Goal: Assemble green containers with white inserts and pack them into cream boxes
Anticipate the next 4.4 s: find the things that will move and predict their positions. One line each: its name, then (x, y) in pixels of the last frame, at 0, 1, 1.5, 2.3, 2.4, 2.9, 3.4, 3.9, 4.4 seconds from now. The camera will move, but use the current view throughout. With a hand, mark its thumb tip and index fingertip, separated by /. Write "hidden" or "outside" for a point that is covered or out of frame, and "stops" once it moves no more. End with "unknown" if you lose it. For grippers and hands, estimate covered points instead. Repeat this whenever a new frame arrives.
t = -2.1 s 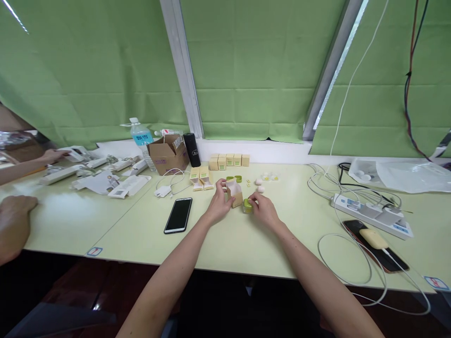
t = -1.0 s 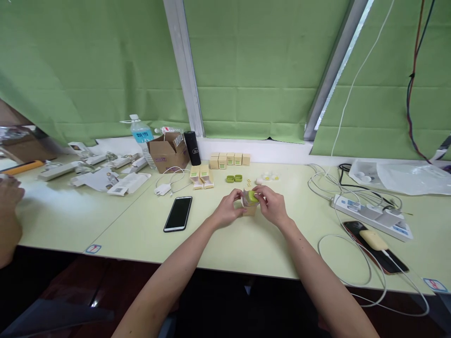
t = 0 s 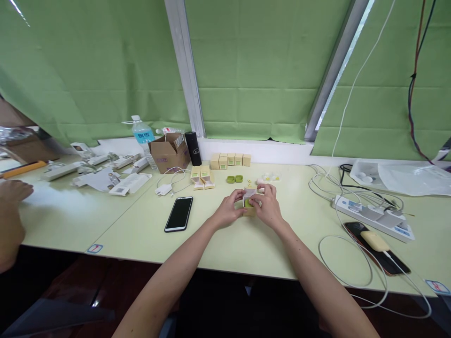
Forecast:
left hand: (246, 211)/(247, 195) (243, 199)/(241, 193) (246, 201)/(241, 194) (242, 203)/(243, 200) (241, 204)/(243, 201) (241, 205)/(240, 207) (239, 206)/(241, 210) (235, 202)/(241, 200) (234, 210)/(246, 194)
right hand: (251, 200)/(248, 203) (252, 198)/(255, 193) (249, 200)/(252, 195) (249, 203)/(251, 200) (249, 203)/(251, 201) (251, 207)/(251, 208) (253, 203)/(252, 211) (252, 205)/(254, 206) (254, 209)/(254, 200)

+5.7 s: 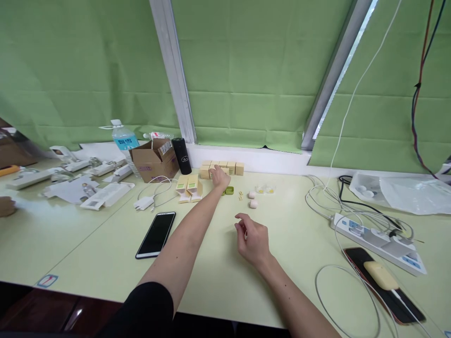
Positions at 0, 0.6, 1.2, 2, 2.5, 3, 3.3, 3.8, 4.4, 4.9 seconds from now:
green container shell: (220, 192) (220, 192) (220, 192) (220, 192) (222, 192) (219, 204) (219, 203) (226, 206) (227, 213) (229, 213)
small yellow-green plastic piece: (240, 198) (240, 198) (240, 198) (240, 198) (240, 198) (240, 198) (239, 195) (242, 202) (247, 208) (239, 214)
left hand: (227, 176)/(220, 168) (236, 185)/(230, 177) (234, 181)/(230, 177) (218, 202)/(218, 193) (222, 196)/(219, 190) (223, 210)/(217, 202) (222, 210)/(217, 202) (228, 212)/(225, 202) (226, 215)/(234, 202) (225, 216)/(235, 207)
right hand: (239, 226)/(234, 220) (239, 227)/(232, 222) (239, 228)/(233, 224) (236, 232)/(234, 233) (237, 231)/(234, 233) (246, 207)/(243, 205) (243, 199)/(239, 199) (242, 201)/(243, 204) (249, 211)/(254, 207) (241, 216)/(243, 211)

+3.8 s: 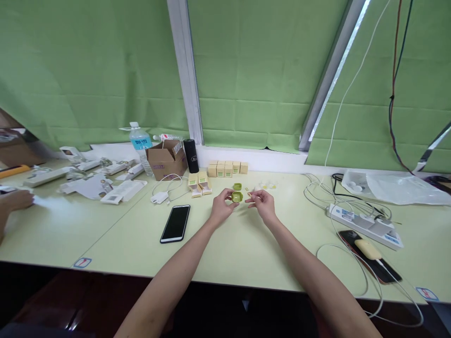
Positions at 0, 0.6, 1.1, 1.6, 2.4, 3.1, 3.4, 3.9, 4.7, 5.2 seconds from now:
green container shell: (237, 197) (240, 200) (242, 200) (245, 206) (247, 208) (245, 200) stops
small yellow-green plastic piece: (250, 194) (256, 198) (250, 202) (248, 205) hidden hidden hidden hidden hidden hidden
left hand: (238, 203)/(235, 194) (239, 203)/(244, 193) (239, 203)/(245, 197) (244, 208)/(251, 202) (247, 211)/(253, 205) (242, 204)/(244, 197) (243, 205)/(246, 199) stops
right hand: (250, 193)/(251, 197) (258, 200)/(261, 197) (252, 203)/(253, 200) (253, 206)/(247, 205) (251, 207)/(245, 208) (249, 208)/(246, 202) (251, 207)/(245, 202) stops

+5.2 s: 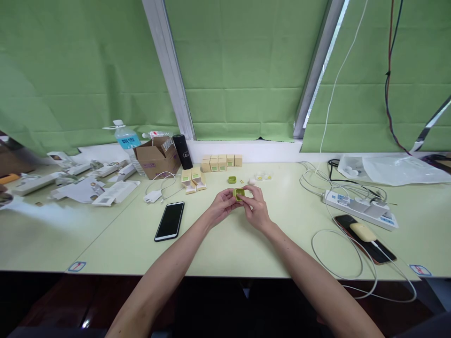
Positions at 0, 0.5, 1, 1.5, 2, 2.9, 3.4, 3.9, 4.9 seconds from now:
green container shell: (239, 194) (239, 192) (232, 188) (234, 191) (233, 188) (237, 193) stops
white rounded insert: hidden hidden (253, 190) (253, 190) (253, 185) (244, 195) (244, 195) (241, 193) (238, 195)
left hand: (237, 198)/(239, 193) (236, 197)/(239, 192) (233, 193)/(230, 184) (237, 196)/(233, 186) (232, 190)/(234, 187) (240, 197)/(239, 189) (242, 199)/(240, 187) (241, 198)/(238, 187) (234, 190)/(238, 199)
right hand: (243, 200)/(235, 197) (244, 199)/(236, 197) (259, 192)/(258, 181) (257, 193)/(252, 184) (251, 184)/(253, 180) (242, 193)/(241, 193) (242, 191)/(241, 192) (240, 192)/(236, 193) (240, 199)/(236, 191)

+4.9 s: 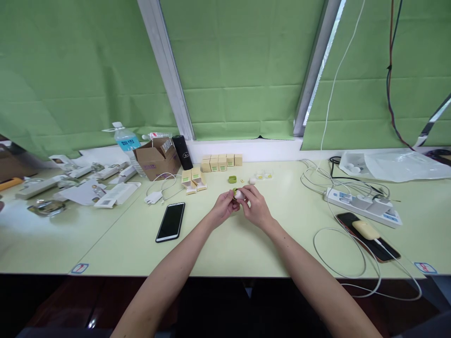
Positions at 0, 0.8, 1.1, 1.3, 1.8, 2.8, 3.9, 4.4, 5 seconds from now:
left hand: (234, 189)/(239, 198) (240, 195)/(242, 191) (240, 195)/(243, 188) (241, 202)/(242, 192) (238, 201)/(240, 196) (236, 197)/(230, 184) (241, 203)/(242, 189) (241, 204)/(242, 190) (237, 202)/(240, 188)
right hand: (241, 199)/(236, 191) (242, 199)/(234, 190) (241, 199)/(234, 189) (242, 199)/(234, 188) (239, 201)/(233, 190) (245, 191)/(247, 181) (240, 194)/(240, 195) (241, 194)/(241, 195) (243, 192)/(244, 194)

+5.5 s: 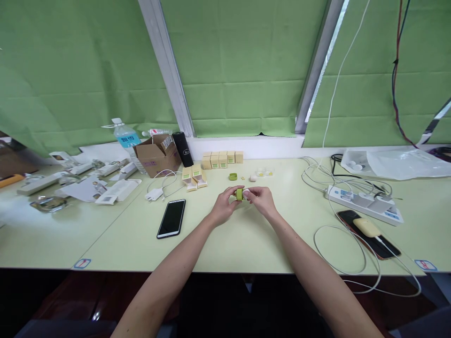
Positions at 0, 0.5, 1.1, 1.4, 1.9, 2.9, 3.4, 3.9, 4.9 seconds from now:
green container shell: (239, 194) (241, 194) (237, 190) (234, 190) (235, 192) (235, 191) (235, 191) (233, 191) (229, 188)
white rounded insert: (246, 193) (246, 192) (242, 189) (239, 192) (238, 193) (239, 194) (239, 193) (235, 193) (230, 189)
left hand: (240, 201)/(244, 188) (241, 200)/(244, 188) (244, 194)/(238, 182) (238, 192)/(242, 189) (240, 195)/(244, 190) (243, 193)/(244, 191) (242, 192)/(244, 187) (243, 196)/(243, 188) (234, 190)/(236, 184)
right hand: (243, 191)/(243, 196) (243, 188)/(243, 192) (242, 188)/(239, 191) (241, 197)/(238, 186) (242, 196)/(236, 190) (243, 197)/(237, 188) (244, 196)/(237, 187) (241, 198)/(236, 185) (244, 196)/(245, 180)

